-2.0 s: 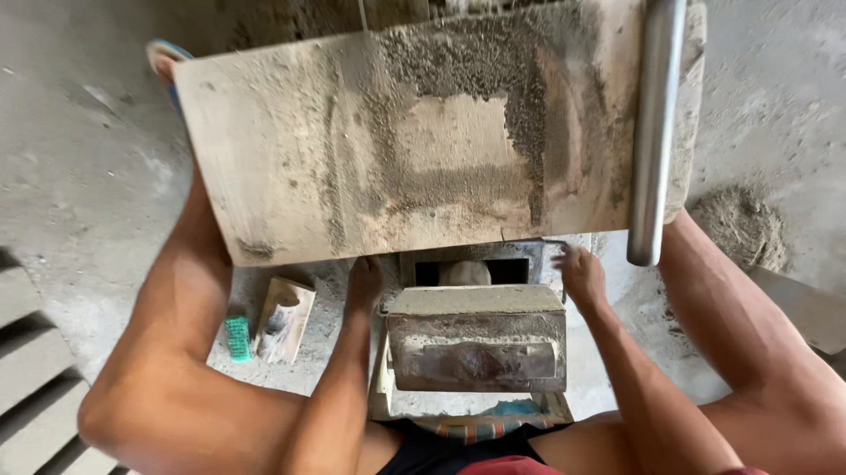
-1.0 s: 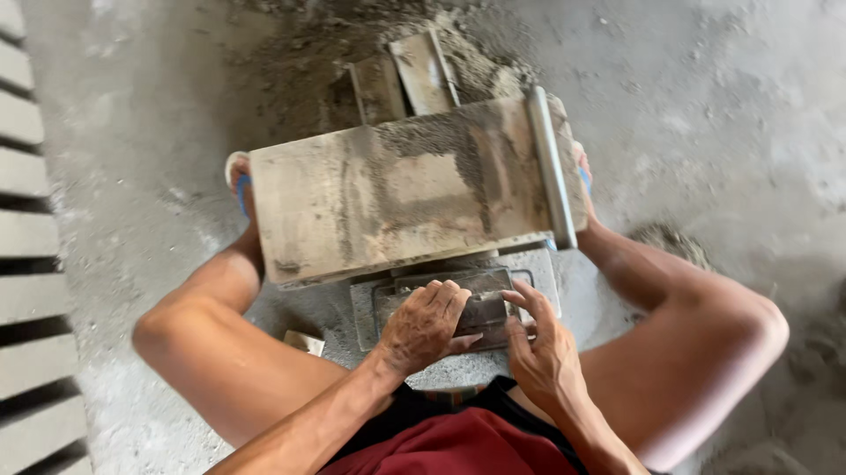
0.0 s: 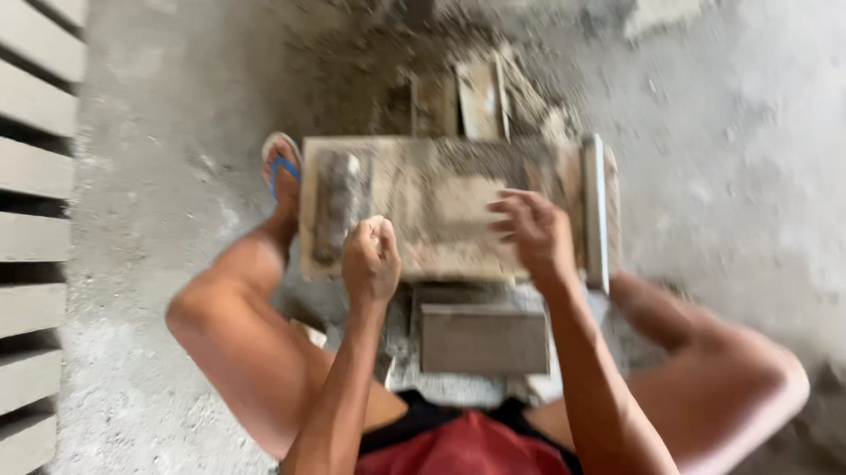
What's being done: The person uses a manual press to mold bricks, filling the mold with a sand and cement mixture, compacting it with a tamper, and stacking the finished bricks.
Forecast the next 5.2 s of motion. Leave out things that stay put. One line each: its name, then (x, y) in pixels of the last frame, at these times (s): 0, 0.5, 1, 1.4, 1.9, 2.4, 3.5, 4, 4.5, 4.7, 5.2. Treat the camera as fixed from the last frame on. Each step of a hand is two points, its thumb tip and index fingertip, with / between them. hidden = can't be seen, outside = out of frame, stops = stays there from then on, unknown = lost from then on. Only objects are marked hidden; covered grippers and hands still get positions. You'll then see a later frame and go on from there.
molded cement brick: (484, 342) (483, 344) (494, 281) outside hidden hidden outside outside outside outside outside
left hand: (386, 231)/(382, 241) (412, 310)/(432, 328) (401, 219)/(428, 231) unknown
right hand: (510, 209)/(500, 199) (568, 336)/(528, 334) (581, 251)/(548, 258) unknown

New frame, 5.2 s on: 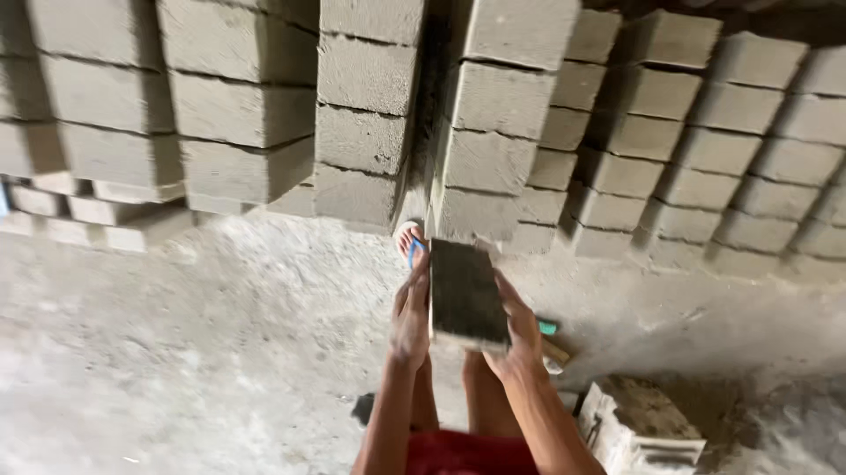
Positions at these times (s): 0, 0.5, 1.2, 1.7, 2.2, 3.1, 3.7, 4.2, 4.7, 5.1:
dark rectangular base plate: (467, 293) outside outside outside outside outside outside stops
metal brick mold with handles: outside outside outside outside outside outside outside outside (551, 469) (539, 456)
left hand: (420, 279)/(427, 253) outside outside outside outside outside outside outside (585, 461)/(576, 440) (576, 447)/(568, 438)
right hand: (492, 289)/(483, 269) outside outside outside outside outside outside outside outside outside

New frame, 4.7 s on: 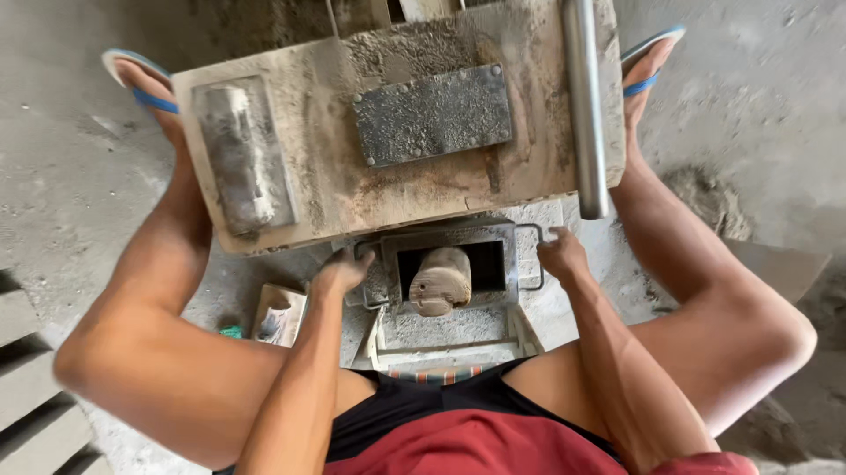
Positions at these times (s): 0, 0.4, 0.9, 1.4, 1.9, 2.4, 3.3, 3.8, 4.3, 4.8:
metal brick mold with handles: (449, 268) (456, 269) (453, 181) (445, 119) (442, 110) stops
pale hand scraper: (357, 16) (357, 16) (357, 16) (357, 16) outside outside outside outside outside outside
gray hand scraper: (430, 8) (430, 8) (430, 8) (430, 8) outside outside outside outside outside outside
left hand: (370, 255)/(354, 264) (373, 255)/(366, 269) (269, 171)/(294, 181) (250, 14)/(274, 60) outside outside outside outside outside outside
right hand: (540, 251)/(543, 235) (538, 256)/(540, 254) (625, 117)/(591, 123) outside/(576, 8) outside outside outside outside outside outside

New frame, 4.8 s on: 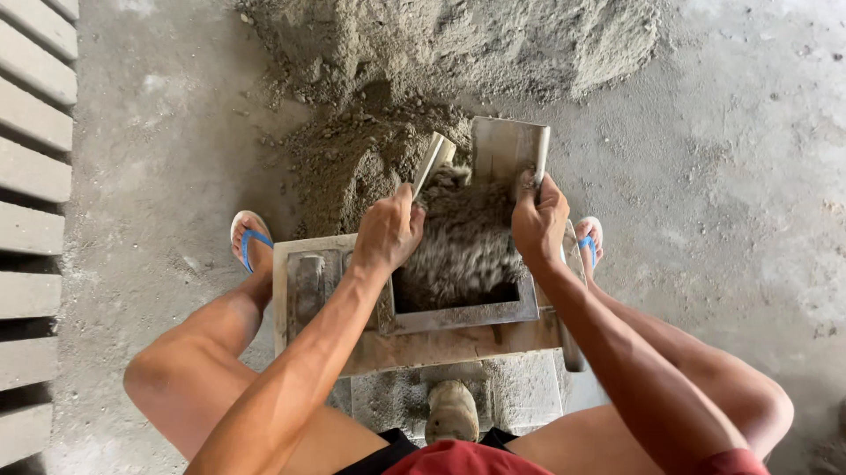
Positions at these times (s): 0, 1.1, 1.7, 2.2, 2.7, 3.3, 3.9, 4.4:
pale hand scraper: (432, 168) (383, 160) (371, 207) (407, 218) (412, 223) (363, 194) (388, 191) (367, 186)
gray hand scraper: (509, 158) (491, 208) (432, 212) (440, 253) (540, 276) (531, 200) (434, 243) (451, 224)
left hand: (415, 216)/(413, 208) (380, 163)/(370, 156) (373, 235)/(361, 224) (402, 279)/(391, 263) (401, 276)/(399, 264) (353, 214)/(357, 196) (376, 163)/(374, 159) (358, 147)/(353, 145)
right hand: (535, 184)/(524, 205) (494, 181)/(497, 185) (458, 198)/(446, 193) (487, 260)/(459, 255) (532, 291)/(509, 269) (567, 213)/(569, 215) (438, 194)/(435, 198) (440, 166)/(438, 168)

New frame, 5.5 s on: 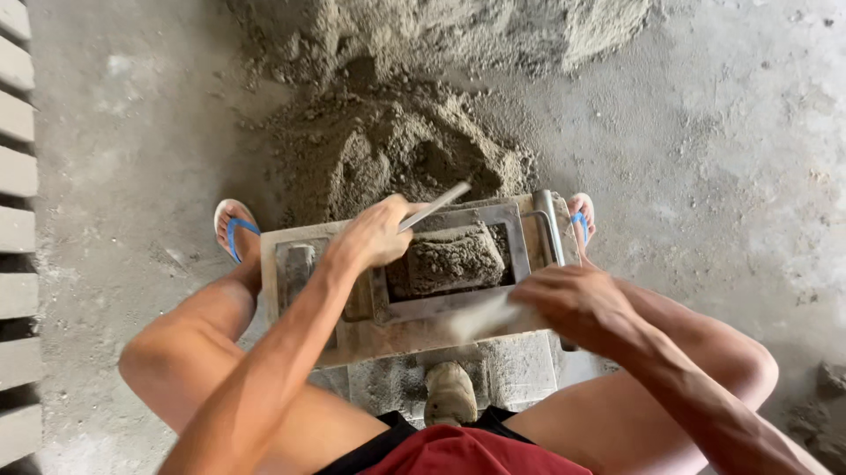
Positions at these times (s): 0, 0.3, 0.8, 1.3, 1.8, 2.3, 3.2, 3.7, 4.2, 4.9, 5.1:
pale hand scraper: (430, 208) (469, 252) (401, 174) stops
gray hand scraper: (486, 317) (446, 294) (462, 165) stops
wooden tamper block with handle: hidden hidden hidden hidden outside (248, 470) (418, 258) (483, 242) (475, 256) (448, 279) (440, 272)
steel pipe: (553, 257) (553, 257) (553, 257) (553, 257) (553, 257) (553, 257) (553, 257) (576, 323) (612, 238) (544, 255) (510, 315)
left hand: (410, 252)/(424, 232) (435, 255)/(470, 243) (342, 231)/(336, 234) (351, 242)/(347, 249) (146, 386)/(161, 378) (267, 449)/(265, 445) (454, 275)/(429, 237) (522, 271)/(497, 239) (504, 280)/(484, 249) (428, 316)/(411, 244) (423, 319)/(409, 246)
right hand: (535, 302)/(510, 300) (507, 276)/(482, 273) (563, 242)/(559, 237) (516, 231)/(516, 234) (158, 351)/(186, 347) (207, 424)/(221, 425) (563, 301)/(577, 283) (566, 324)/(580, 327) (625, 225)/(604, 274) (540, 297)/(531, 285) (487, 281)/(484, 314)

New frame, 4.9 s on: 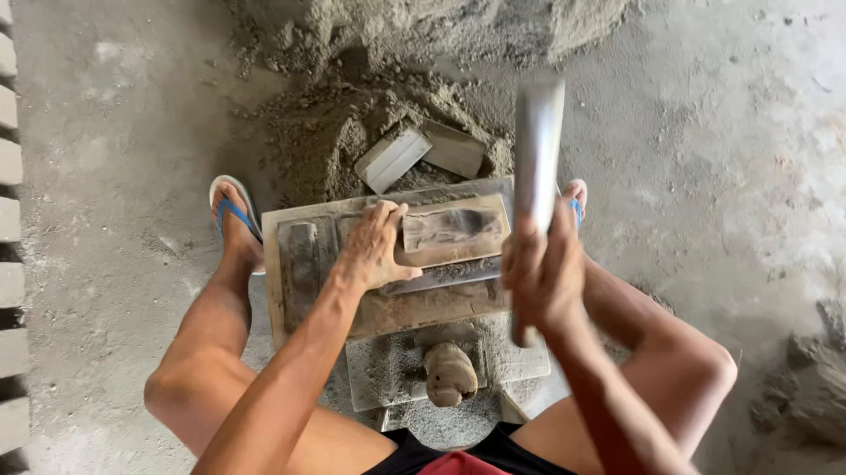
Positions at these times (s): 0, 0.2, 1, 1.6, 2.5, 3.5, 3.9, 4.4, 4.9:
wooden tamper block with handle: (443, 231) (434, 223) (437, 224) (444, 224) (415, 196) (270, 390) (270, 390) (270, 390) hidden
steel pipe: (534, 205) (502, 268) (487, 265) (545, 268) (529, 223) stops
thin flat metal sheet: (717, 355) (717, 355) (717, 355) (717, 355) (717, 355) (717, 355) (717, 355) (717, 355) (752, 349)
left hand: (422, 271)/(405, 203) (417, 274)/(403, 205) (417, 270)/(401, 206) (461, 259)/(437, 203) (415, 238)/(400, 202) (171, 299)/(146, 282) (465, 218)/(469, 185) (517, 225)/(492, 181) (734, 306)/(714, 289)
right hand: (532, 240)/(524, 224) (482, 228)/(478, 262) (473, 229)/(476, 270) (548, 241)/(535, 275) (455, 224)/(429, 186) (167, 321)/(129, 313) (483, 229)/(492, 195) (556, 197)/(552, 173) (714, 349)/(723, 349)

